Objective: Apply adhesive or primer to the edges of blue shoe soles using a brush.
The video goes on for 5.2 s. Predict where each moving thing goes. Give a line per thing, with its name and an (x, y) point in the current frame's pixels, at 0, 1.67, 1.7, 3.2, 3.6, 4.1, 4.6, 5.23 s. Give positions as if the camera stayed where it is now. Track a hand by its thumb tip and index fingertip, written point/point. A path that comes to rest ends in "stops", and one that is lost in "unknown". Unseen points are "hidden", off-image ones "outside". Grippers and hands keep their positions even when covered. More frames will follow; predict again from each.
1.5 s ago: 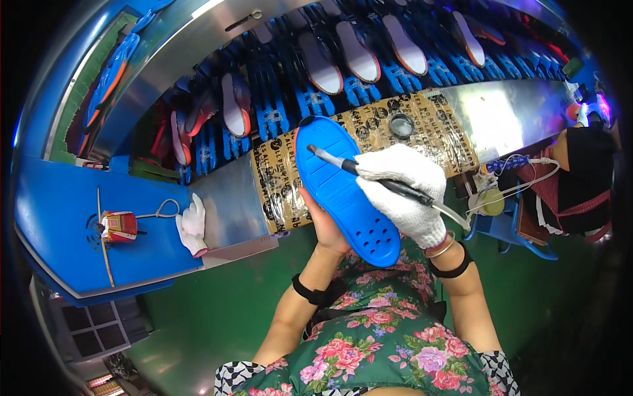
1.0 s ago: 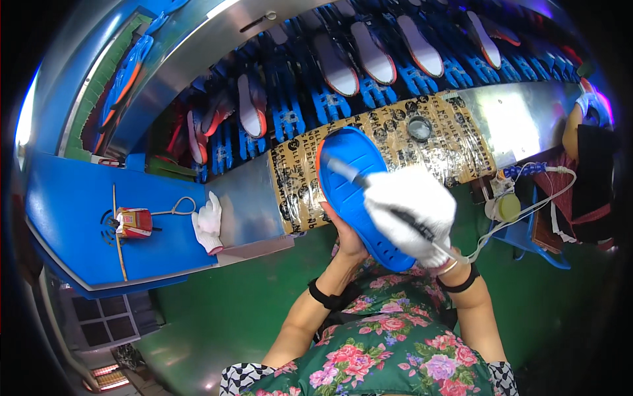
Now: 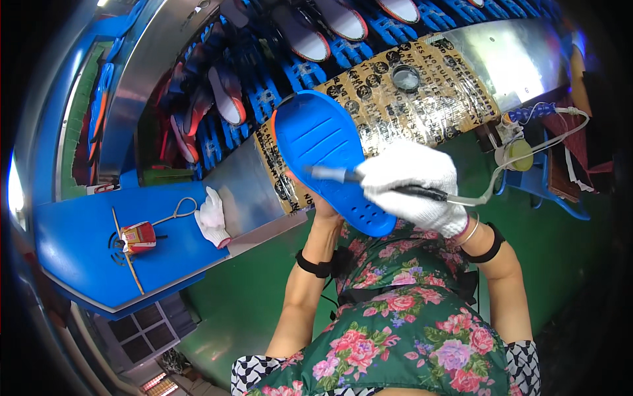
glue brush with black handle and feed tube: (374, 182) (375, 214) (373, 216) (395, 130) (378, 171) (395, 144) (374, 186) (393, 193)
blue shoe sole with orange trim: (329, 163) (322, 142) (327, 140) (361, 151) (354, 146) (345, 141) (321, 116) (324, 110)
left hand: (280, 177)/(347, 146) (262, 137)/(344, 120) (264, 135)/(346, 120) (327, 168)/(385, 145) unknown
right hand: (374, 194)/(373, 187) (375, 228)/(370, 221) (375, 227)/(367, 222) (391, 141)/(390, 123) (376, 181)/(365, 169) (389, 156)/(389, 142) (376, 190)/(376, 183) (388, 203)/(384, 191)

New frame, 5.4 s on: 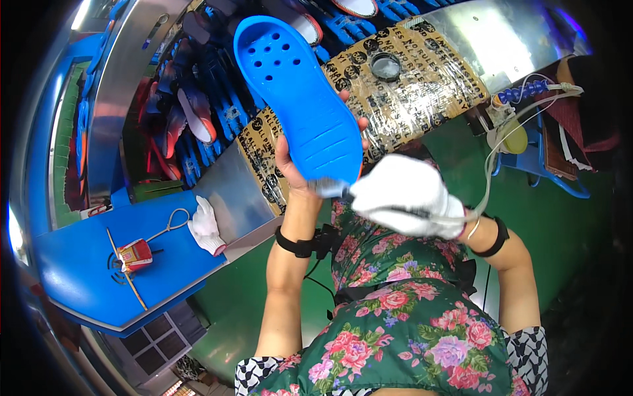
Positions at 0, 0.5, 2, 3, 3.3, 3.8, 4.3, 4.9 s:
glue brush with black handle and feed tube: (368, 198) (377, 213) (418, 136) (424, 129) (456, 117) (473, 104) (454, 91) (412, 104)
blue shoe sole with orange trim: (302, 109) (329, 108) (210, 157) (81, 116) stops
left hand: (273, 136)/(329, 89) (270, 129)/(357, 98) (180, 244)/(245, 141) outside unknown
right hand: (367, 212)/(359, 203) (378, 226)/(378, 218) (427, 146)/(428, 130) (423, 129)/(418, 120) (456, 119)/(453, 109) (469, 104)/(464, 96) (460, 99)/(456, 89) (406, 116)/(404, 98)

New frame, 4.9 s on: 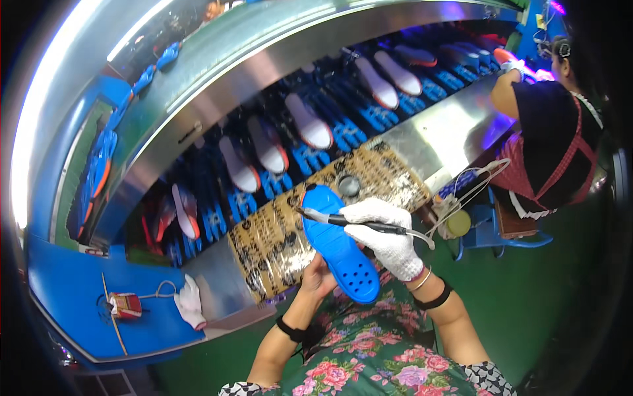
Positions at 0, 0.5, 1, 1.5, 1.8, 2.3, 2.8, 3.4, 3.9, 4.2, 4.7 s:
glue brush with black handle and feed tube: (354, 222) (341, 226) (323, 262) (336, 249) (340, 254) (334, 271) (342, 263) (341, 288) (350, 263) (363, 234) (344, 240)
blue shoe sole with orange trim: (338, 245) (334, 246) (322, 239) (309, 243) (301, 239) (289, 222) (287, 214) (326, 222) (321, 218) (284, 214) (323, 247)
left hand: (316, 252)/(338, 233) (292, 246)/(326, 220) (288, 249)/(326, 228) (268, 246)/(297, 223) (263, 245)/(314, 223) (250, 234)/(306, 212) (239, 219)/(293, 190) (283, 189)/(341, 199) (292, 183)/(338, 195) (257, 217)/(272, 197) (300, 265)/(335, 245)
right hand: (350, 230)/(349, 218) (339, 235)/(335, 223) (328, 265)/(320, 253) (337, 264)/(333, 253) (339, 264)/(338, 253) (336, 278)/(336, 271) (342, 271)/(340, 264) (344, 297)/(337, 290) (352, 267)/(348, 259) (370, 232)/(365, 224) (344, 245)/(340, 233)

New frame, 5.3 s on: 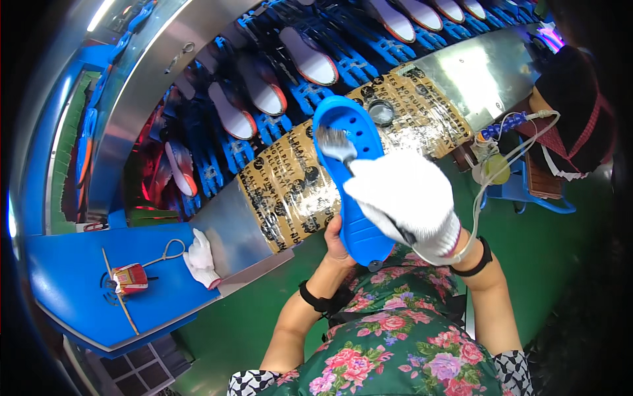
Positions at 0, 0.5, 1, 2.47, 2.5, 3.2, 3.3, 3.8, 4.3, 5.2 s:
glue brush with black handle and feed tube: (366, 183) (371, 198) (365, 189) (376, 234) (381, 226) (375, 244) (381, 213) (411, 121) (369, 230) (383, 161)
blue shoe sole with orange trim: (356, 183) (331, 174) (317, 146) (340, 135) (344, 136) (369, 139) (365, 136) (362, 170) (335, 139) (366, 166)
left hand: (334, 215)/(365, 184) (314, 200)/(344, 176) (291, 182)/(337, 137) (284, 158)/(351, 131) (285, 158)/(353, 133) (310, 148)/(372, 140) (305, 144)/(366, 136) (324, 176)/(375, 170) (289, 156)/(353, 137) (324, 173)/(368, 157)
right hand: (371, 204)/(355, 186) (371, 210)/(368, 196) (363, 202)/(362, 187) (375, 241)/(374, 232) (377, 236)/(377, 227) (377, 252)/(375, 243) (379, 224)/(381, 213) (406, 131)/(405, 119) (363, 241)/(362, 231) (397, 169)/(384, 149)

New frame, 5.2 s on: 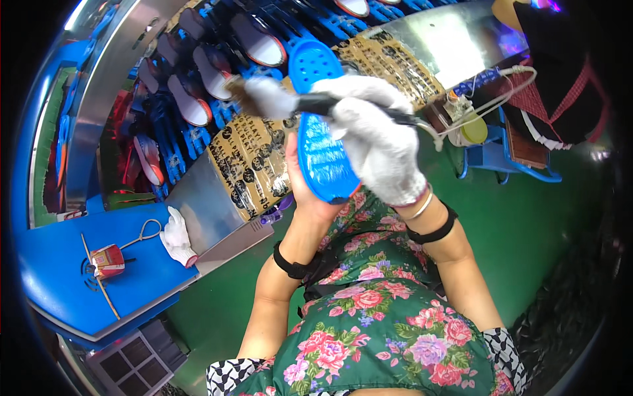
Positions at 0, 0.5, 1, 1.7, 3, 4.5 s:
glue brush with black handle and feed tube: (326, 105) (407, 100) (364, 121) (375, 91) (435, 50) (443, 46)
blue shoe sole with orange trim: (322, 124) (124, 141) (79, 75) stops
left hand: (283, 136)/(327, 117) (93, 239)/(124, 116) (76, 105)/(90, 90) (145, 29)/(115, 36) unknown
right hand: (342, 112)/(327, 94) (424, 104)/(418, 91) (376, 119)/(372, 108) (386, 87)/(382, 79) (432, 42)/(422, 40) (441, 40)/(427, 33)

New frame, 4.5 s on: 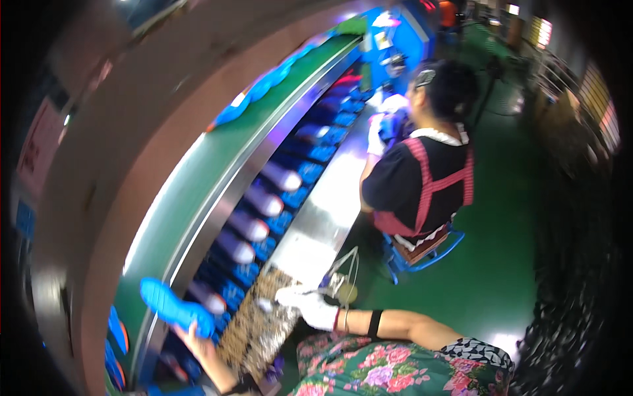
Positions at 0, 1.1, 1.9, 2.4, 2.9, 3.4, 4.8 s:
glue brush with black handle and feed tube: (289, 298) (210, 323) (216, 341) (225, 350) (227, 348) (236, 347) (253, 349)
blue shoe sole with orange trim: (176, 307) (223, 334) (228, 338) (229, 339) (219, 340) (206, 335) (224, 306)
left hand: (193, 324)/(177, 313) (203, 347)/(223, 318) (211, 352)/(228, 322) (212, 357)/(232, 328) (198, 355)/(224, 323) (191, 356)/(221, 327) (191, 305)/(233, 289)
right hand: (285, 299)/(280, 294) (213, 328)/(206, 322) (223, 348)/(208, 343) (233, 356)/(222, 352) (237, 356)/(223, 353) (238, 353)/(233, 348) (260, 356)/(248, 351)

